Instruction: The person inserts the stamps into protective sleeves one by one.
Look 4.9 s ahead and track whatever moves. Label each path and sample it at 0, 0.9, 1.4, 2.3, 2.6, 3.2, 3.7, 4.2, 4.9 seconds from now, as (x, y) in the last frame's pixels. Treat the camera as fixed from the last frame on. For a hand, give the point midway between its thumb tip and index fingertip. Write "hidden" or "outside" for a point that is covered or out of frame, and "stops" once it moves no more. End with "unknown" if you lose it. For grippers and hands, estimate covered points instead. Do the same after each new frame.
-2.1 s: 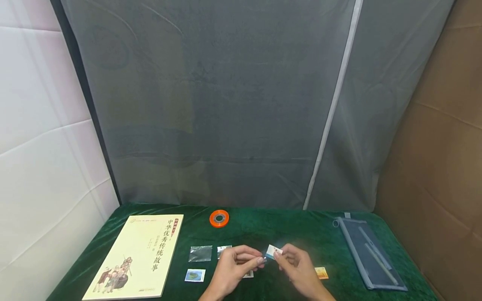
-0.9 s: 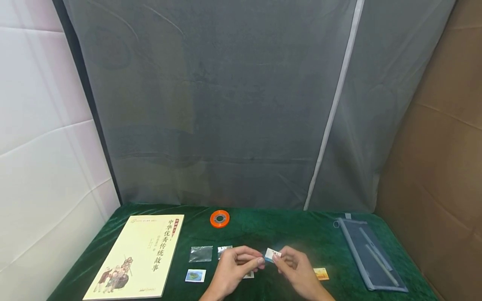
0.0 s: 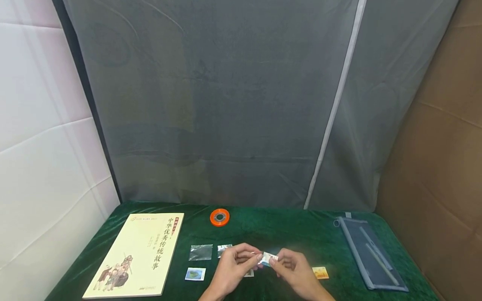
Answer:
blue, green and white stamp: (268, 259) (266, 261) (264, 262) (262, 262) (263, 262) (264, 265) (265, 269) (269, 267) (274, 274)
clear plastic stamp sleeve: (256, 258) (261, 261) (261, 262) (261, 262) (262, 262) (263, 265) (265, 268) (268, 267) (274, 274)
left hand: (252, 254) (252, 254) (253, 256) (255, 256) (255, 257) (256, 258) (257, 261) (259, 260) (261, 267)

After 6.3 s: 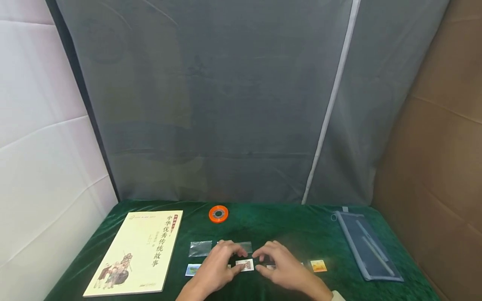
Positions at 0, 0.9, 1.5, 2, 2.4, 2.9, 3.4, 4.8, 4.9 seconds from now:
white stamp with brown picture: (245, 265) (245, 265) (258, 252) (265, 245) stops
left hand: (237, 261) (235, 245) (240, 244) stops
right hand: (243, 262) (238, 263) (251, 248) (257, 244) stops

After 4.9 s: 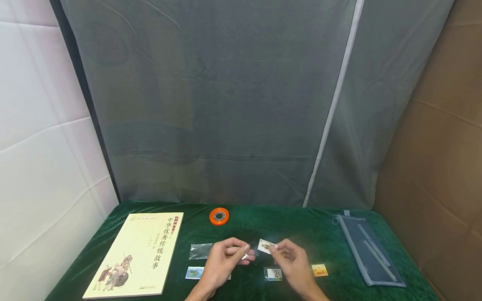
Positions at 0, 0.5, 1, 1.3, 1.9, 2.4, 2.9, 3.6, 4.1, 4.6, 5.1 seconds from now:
white stamp with brown picture: (267, 247) (266, 247) (265, 248) (265, 249) (265, 249) (264, 251) (264, 252) (261, 255) (257, 256) (256, 256) (254, 258)
left hand: (241, 245) (241, 245) (241, 246) (241, 246) (242, 247) (243, 248) (243, 248) (245, 251) (246, 252) stops
right hand: (261, 248) (261, 248) (259, 250) (259, 250) (258, 251) (258, 252) (257, 253) (256, 255) (255, 253) (254, 255) (253, 258)

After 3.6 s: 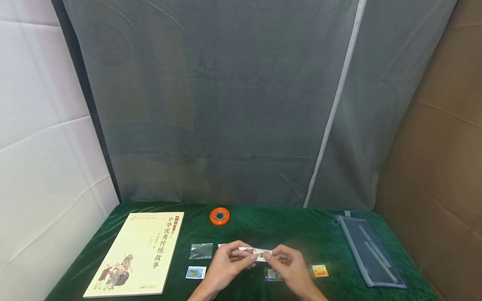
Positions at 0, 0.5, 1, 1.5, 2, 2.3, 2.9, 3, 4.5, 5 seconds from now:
white stamp with brown picture: (261, 255) (258, 256) (256, 256) (254, 258) (254, 259) (255, 259) (254, 266) (254, 267) (251, 275) (252, 275)
clear plastic stamp sleeve: (249, 253) (251, 255) (251, 255) (252, 258) (253, 259) (253, 259) (253, 266) (253, 267) (251, 275) (251, 275)
left hand: (246, 252) (247, 253) (247, 253) (249, 255) (250, 255) (249, 256) (249, 262) (246, 262) (237, 265) (216, 245)
right hand: (256, 255) (255, 254) (255, 255) (253, 258) (253, 259) (253, 256) (249, 253) (247, 254) (241, 267) (221, 270)

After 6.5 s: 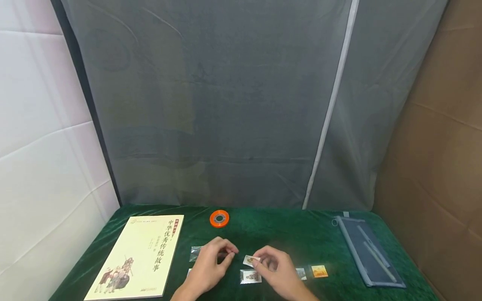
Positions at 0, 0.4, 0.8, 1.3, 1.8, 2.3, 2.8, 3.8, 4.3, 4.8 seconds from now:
white stamp with orange picture: (252, 261) (262, 256) (261, 256) (260, 255) (260, 255) (258, 258) (256, 263) (252, 263) (250, 267) (250, 269)
clear plastic stamp sleeve: (230, 253) (241, 261) (243, 260) (245, 264) (245, 264) (245, 265) (245, 264) (249, 263) (248, 266) (249, 268)
left hand: (226, 252) (235, 255) (238, 256) (239, 258) (239, 258) (239, 258) (238, 257) (240, 260) (242, 263) (243, 263)
right hand: (241, 258) (253, 254) (253, 256) (253, 257) (253, 256) (251, 259) (249, 263) (249, 261) (247, 263) (247, 265)

